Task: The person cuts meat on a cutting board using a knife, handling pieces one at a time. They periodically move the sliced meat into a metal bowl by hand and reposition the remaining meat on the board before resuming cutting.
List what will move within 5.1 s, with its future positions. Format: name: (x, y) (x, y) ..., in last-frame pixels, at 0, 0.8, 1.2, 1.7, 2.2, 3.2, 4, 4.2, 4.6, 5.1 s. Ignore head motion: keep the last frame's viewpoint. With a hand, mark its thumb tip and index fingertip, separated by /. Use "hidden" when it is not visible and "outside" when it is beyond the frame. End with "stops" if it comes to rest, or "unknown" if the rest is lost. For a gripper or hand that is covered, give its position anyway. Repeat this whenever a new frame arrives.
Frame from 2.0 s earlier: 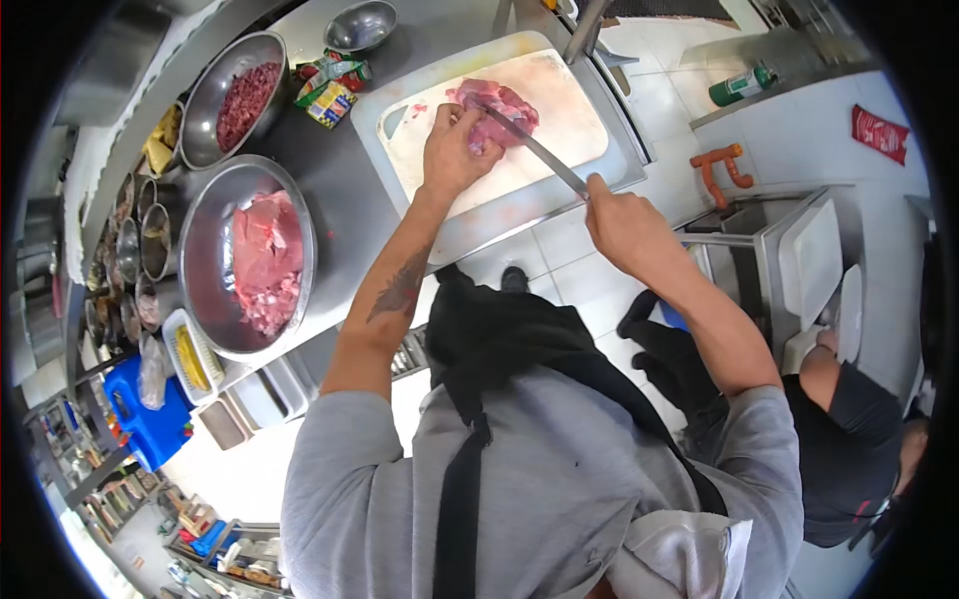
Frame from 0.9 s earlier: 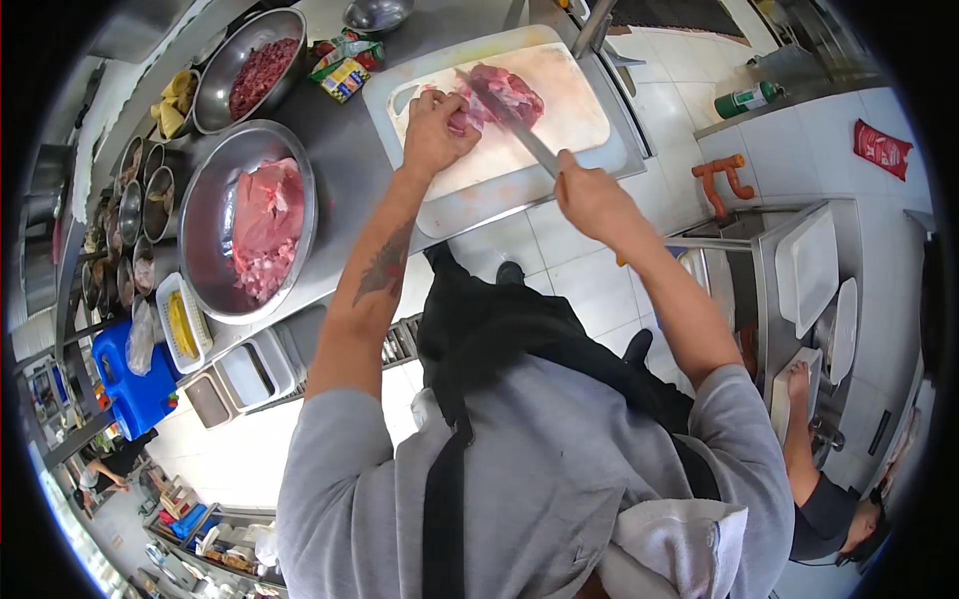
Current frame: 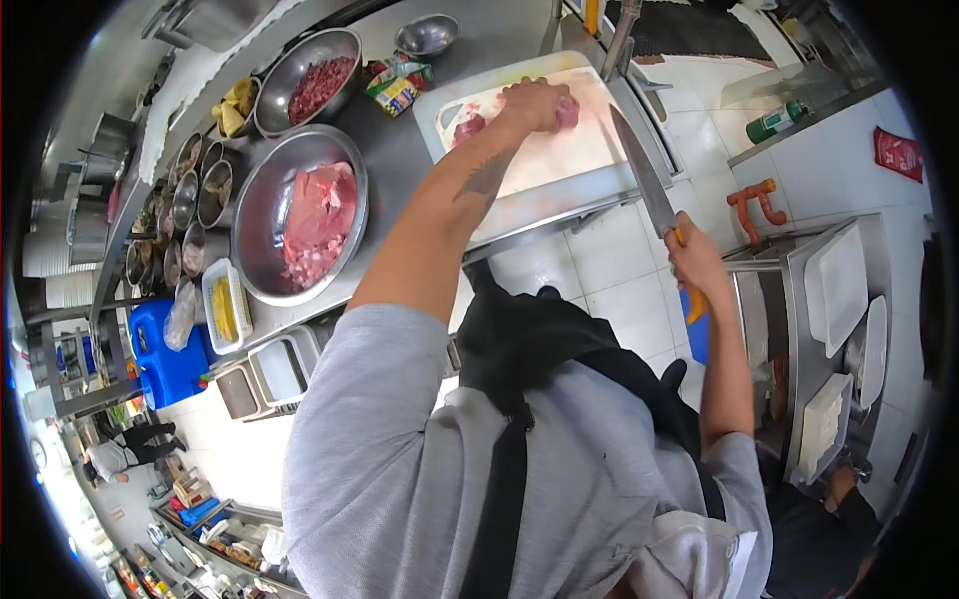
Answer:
yellow-handled knife: (659, 207) (603, 216) (591, 194) (531, 160) (537, 163) (577, 221) (558, 226) (543, 216) (519, 172) (550, 303)
large chunk of raw meat: (551, 111) (576, 94) stops
medium piece of raw meat: (469, 129) (519, 138) (524, 149) (522, 145) (538, 128) stops
small slice of raw meat: hidden hidden hidden hidden (491, 149) (497, 165) (505, 180) (506, 177) (503, 170) (504, 169)
left hand: (551, 118)/(570, 83) (509, 124)/(489, 122) (524, 150)/(523, 136) (511, 154)/(514, 141) (495, 154)/(490, 137) (492, 172)/(490, 156) (516, 200)/(505, 152) (519, 208)/(507, 157) (514, 217)/(504, 167) (511, 185)/(507, 156)
right hand: (666, 229)/(673, 231) (610, 237)/(614, 241) (608, 214)/(616, 209) (550, 182)/(553, 176) (552, 179)/(553, 172) (590, 238)/(596, 245) (576, 248)/(574, 212) (556, 234)/(557, 199) (524, 193)/(530, 161) (579, 311)/(566, 278)

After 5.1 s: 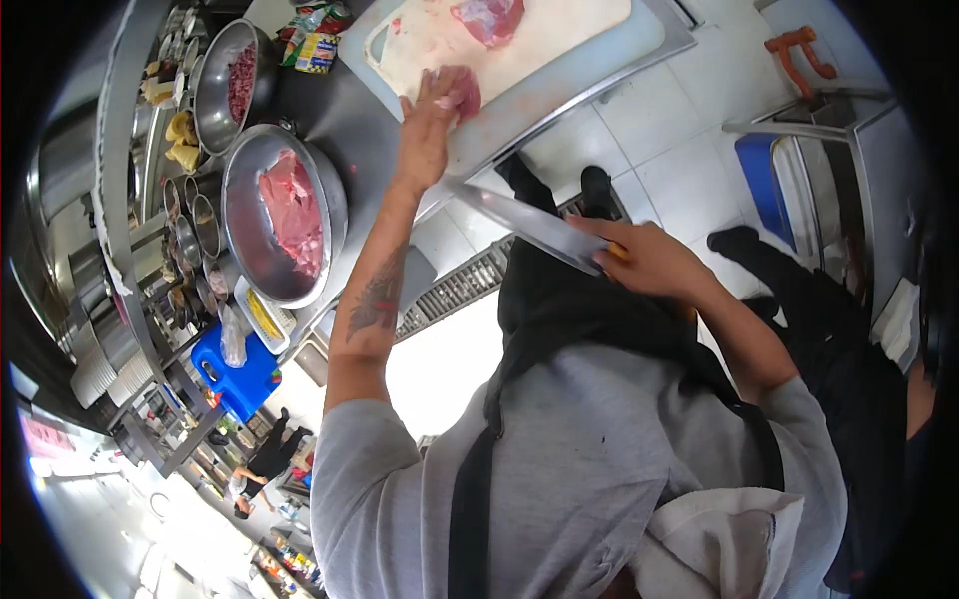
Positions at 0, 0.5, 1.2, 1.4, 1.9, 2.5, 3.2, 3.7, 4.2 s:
yellow-handled knife: (562, 240) (562, 182) (512, 90) (514, 93) (492, 82) (503, 96) (450, 77) (498, 88) (444, 62)
small slice of raw meat: (454, 87) (385, 58) (427, 87) (429, 86) (421, 88) (424, 93) (428, 93) (426, 93) (407, 76)
left hand: (469, 105)/(454, 67) (388, 52)/(395, 45) (437, 93)/(422, 76) (433, 87)/(421, 74) (430, 87)/(417, 79) (426, 89)/(411, 82) (430, 91)/(419, 86) (416, 93)/(408, 83) (386, 82)/(384, 80)
right hand: (602, 243)/(577, 202) (595, 192)/(603, 188) (559, 114)/(561, 94) (566, 118)/(558, 96) (540, 98)/(529, 82) (531, 108)/(529, 90) (479, 83)/(462, 60) (530, 103)/(520, 76) (441, 73)/(448, 66)

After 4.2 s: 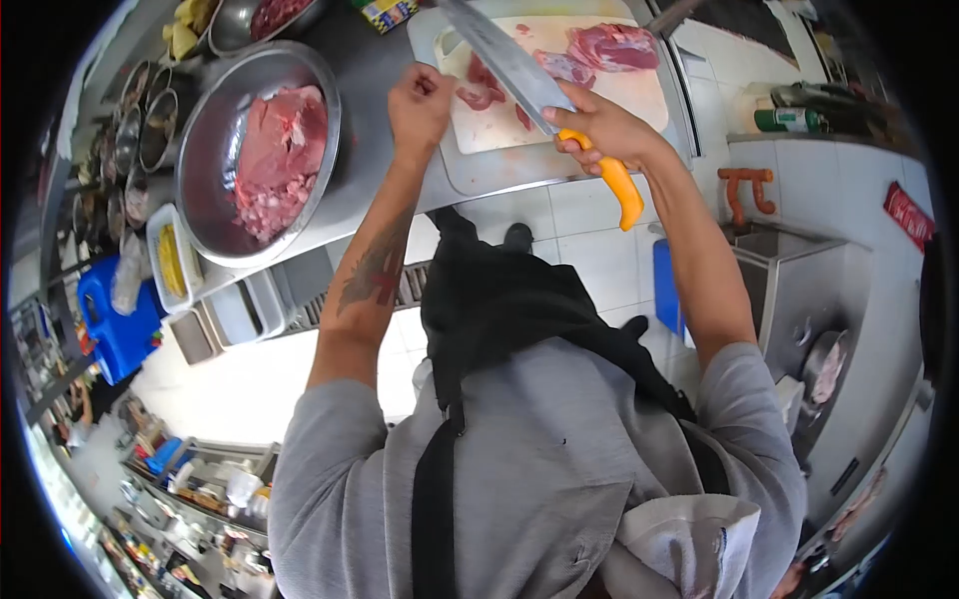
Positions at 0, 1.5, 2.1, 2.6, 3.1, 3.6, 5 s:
yellow-handled knife: (542, 102) (626, 199) (572, 148) (526, 117) (569, 167) (539, 113) (495, 121)
small slice of raw meat: (479, 87) (522, 102) (494, 103) (488, 107) (478, 112) (475, 108) (462, 124)
left hand: (460, 81)/(455, 77) (528, 111)/(513, 81) (505, 103)/(504, 86) (504, 100)/(500, 89) (490, 103)/(490, 96) (479, 107)/(478, 95) (468, 119)/(467, 114)
right hand: (542, 111)/(536, 104) (628, 225)/(622, 206) (593, 181)/(598, 171) (557, 150)/(553, 129) (598, 198)/(593, 177) (553, 138)/(558, 126) (527, 145)/(519, 125)

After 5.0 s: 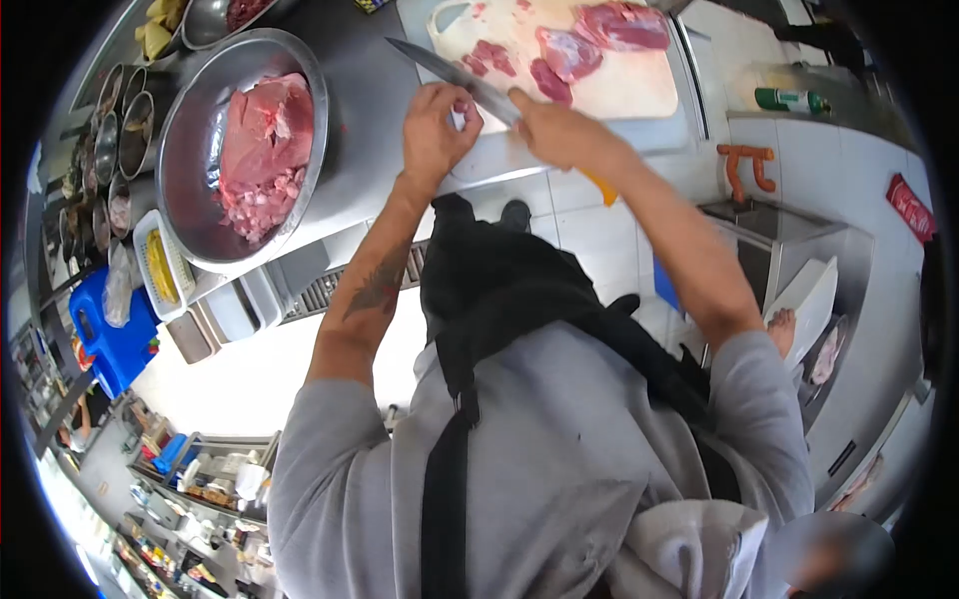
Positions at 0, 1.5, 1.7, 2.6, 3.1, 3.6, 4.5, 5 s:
yellow-handled knife: (498, 105) (584, 138) (684, 159) (637, 214) (631, 195) (578, 149) (617, 128) (644, 181)
dark red strip of raw meat: (550, 82) (550, 82) (550, 82) (534, 83) (457, 20) (520, 78) (510, 92) (537, 78)
left hand: (469, 103)/(467, 97) (163, 240)/(150, 216) (410, 124)/(403, 101) (528, 88)/(539, 80) (468, 37)/(482, 15) (508, 84)/(510, 72) (511, 61)/(515, 56) (533, 78)/(536, 62)
right hand: (533, 130)/(524, 108) (580, 189)/(580, 133) (685, 207)/(680, 156) (624, 247)/(628, 244) (616, 224)/(618, 211) (595, 196)/(605, 183) (619, 141)/(613, 145) (642, 195)/(635, 195)

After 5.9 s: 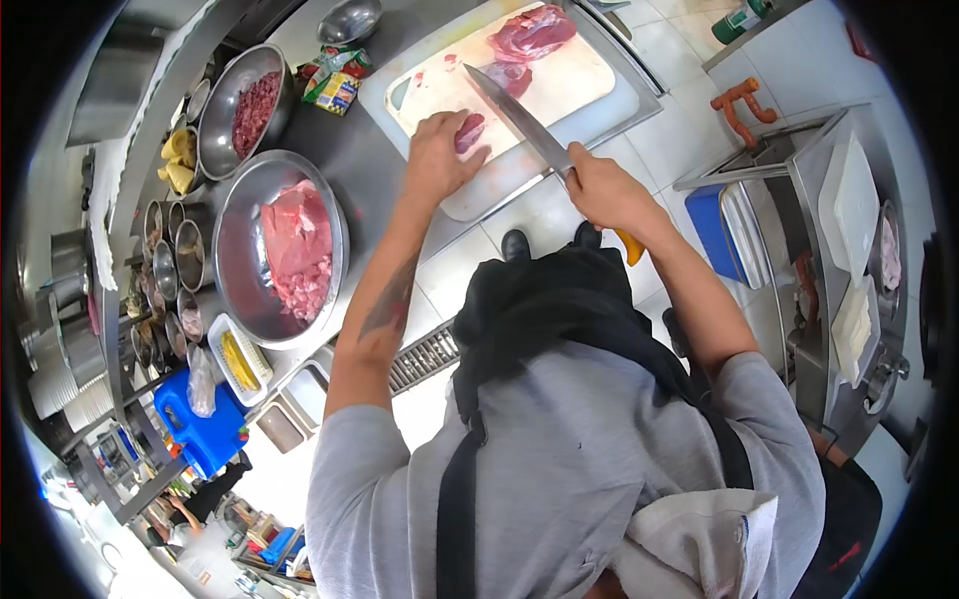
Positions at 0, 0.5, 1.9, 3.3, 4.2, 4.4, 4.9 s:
yellow-handled knife: (553, 154) (533, 171) (473, 141) (343, 244) (629, 132) (597, 175) (565, 174)
medium piece of raw meat: (506, 78) (506, 78) (506, 78) (506, 78) (507, 73) (473, 65) (487, 113)
dark red strip of raw meat: (469, 132) (465, 133) (452, 148) hidden hidden hidden hidden
left hand: (478, 142)/(464, 117) (471, 130)/(467, 123) (455, 141)/(450, 135) (280, 259)/(263, 249) (515, 83)/(521, 58) (497, 91)/(482, 57) (491, 115)/(489, 99)
right hand: (569, 172)/(578, 167) (558, 191)/(557, 177) (504, 156)/(498, 140) (367, 246)/(382, 230) (632, 148)/(637, 169) (608, 192)/(613, 210) (581, 191)/(592, 199)

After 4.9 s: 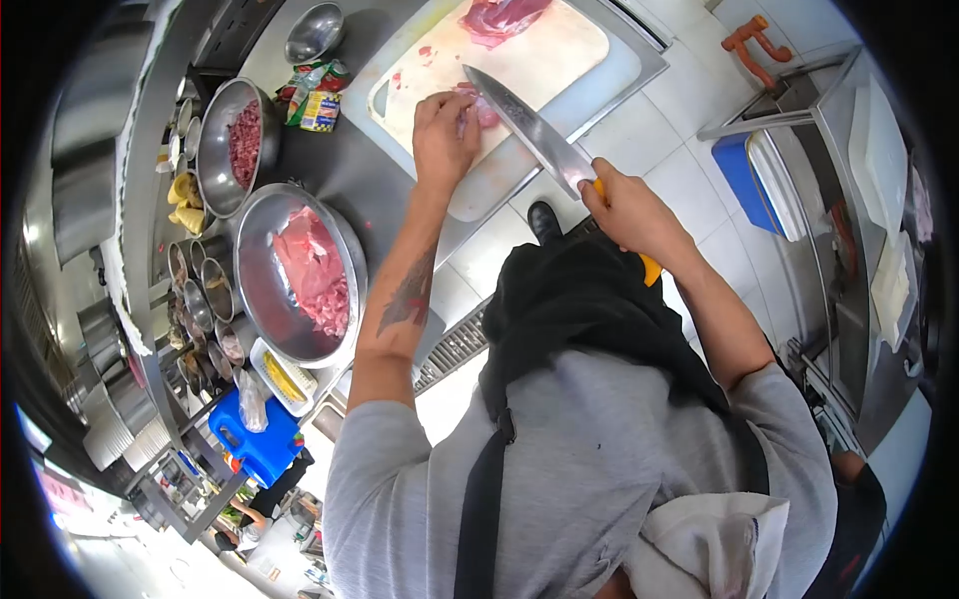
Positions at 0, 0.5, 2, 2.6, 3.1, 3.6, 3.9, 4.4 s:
yellow-handled knife: (566, 165) (489, 95) (549, 171) (545, 183) (495, 140) (439, 126) (518, 162) (504, 156)
pink slice of raw meat: hidden hidden (450, 122) (399, 121) (426, 142) stops
left hand: (477, 109)/(472, 92) (470, 119)/(464, 109) (466, 115)/(451, 107) (410, 104)/(391, 99) (414, 137)/(405, 129) (424, 141)/(415, 129) (422, 139)/(412, 128) (427, 146)/(414, 133)
right hand: (585, 182)/(600, 187) (488, 101)/(507, 110) (580, 195)/(587, 185) (575, 207)/(574, 190) (526, 159)/(529, 145) (471, 144)/(468, 128) (542, 181)/(545, 163) (544, 170)/(543, 156)

